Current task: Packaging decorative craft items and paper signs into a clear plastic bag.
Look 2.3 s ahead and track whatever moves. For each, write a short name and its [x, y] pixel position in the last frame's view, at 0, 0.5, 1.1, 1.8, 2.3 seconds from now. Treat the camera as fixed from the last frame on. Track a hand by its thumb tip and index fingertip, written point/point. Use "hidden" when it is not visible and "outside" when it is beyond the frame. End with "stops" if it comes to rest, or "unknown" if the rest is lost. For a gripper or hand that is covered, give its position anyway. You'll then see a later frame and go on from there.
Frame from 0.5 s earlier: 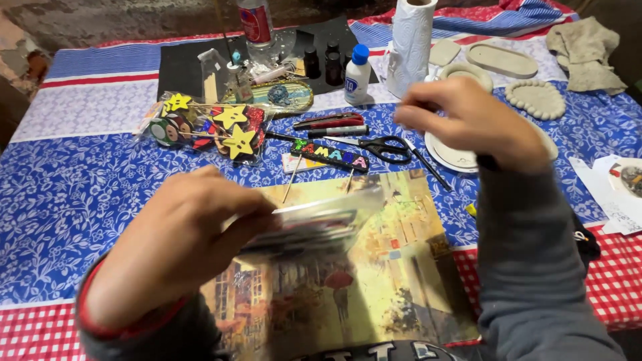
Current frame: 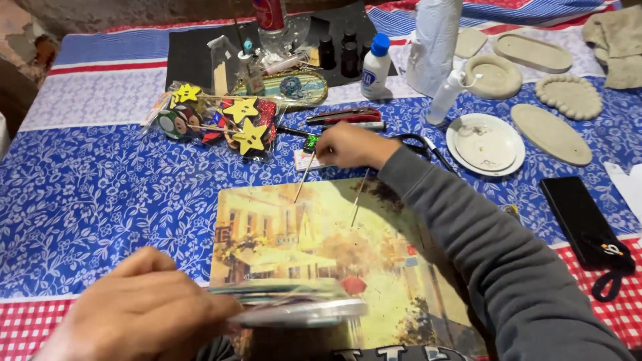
clear plastic bag with craft items: [291, 304] [297, 302] [293, 267] [325, 226] [330, 232]
colorful printed paper card: [309, 160] [308, 169] [342, 127] [369, 234] [368, 222]
black name sign with colorful letters on sticks: [331, 149] [331, 137] [346, 152] hidden hidden
left hand: [217, 320]/[226, 306] [221, 325]/[238, 296] [258, 252]/[261, 245] [315, 193]/[317, 183] [304, 192]/[296, 171]
right hand: [322, 161]/[317, 154] [323, 174]/[328, 160] [354, 133]/[346, 109] [380, 204]/[377, 138] [385, 189]/[376, 166]

